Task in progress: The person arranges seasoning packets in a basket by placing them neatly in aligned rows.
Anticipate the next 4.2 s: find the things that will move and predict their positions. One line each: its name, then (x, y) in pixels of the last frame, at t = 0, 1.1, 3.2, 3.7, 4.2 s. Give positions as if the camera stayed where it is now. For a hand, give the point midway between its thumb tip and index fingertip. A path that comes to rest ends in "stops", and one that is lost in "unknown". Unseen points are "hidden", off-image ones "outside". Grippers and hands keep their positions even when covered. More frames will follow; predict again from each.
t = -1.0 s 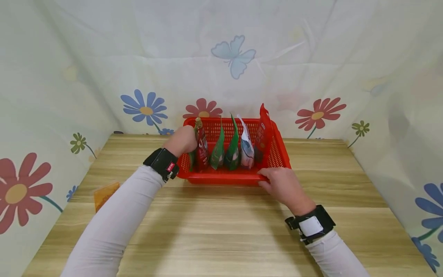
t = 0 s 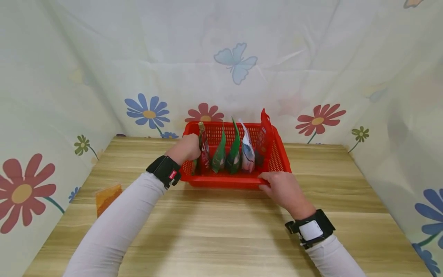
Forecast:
flat green printed seasoning packet: (195, 162) (199, 149) stops
clear packet of orange seasoning: (107, 199) (107, 199) hidden hidden (116, 211)
left hand: (203, 153) (177, 150) unknown

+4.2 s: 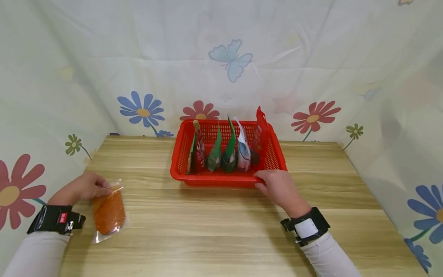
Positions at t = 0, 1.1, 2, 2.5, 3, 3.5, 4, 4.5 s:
clear packet of orange seasoning: (110, 212) (153, 202) (203, 194) (211, 187) (226, 167) (225, 156) (222, 158) (219, 160)
left hand: (118, 190) (163, 186) (209, 181) (215, 170) (216, 160) (240, 165) (233, 164) (221, 166)

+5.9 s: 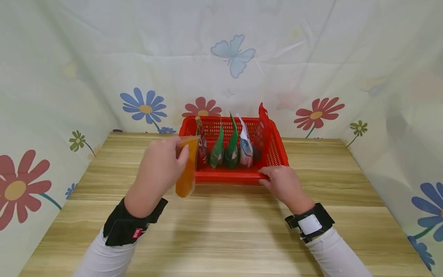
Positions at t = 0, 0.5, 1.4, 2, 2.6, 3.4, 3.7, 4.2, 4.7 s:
clear packet of orange seasoning: (188, 166) (178, 145) (187, 142) (190, 147) stops
left hand: (191, 149) (176, 129) (191, 129) (193, 136) (195, 141) (196, 142) (195, 143) (194, 139) (186, 136)

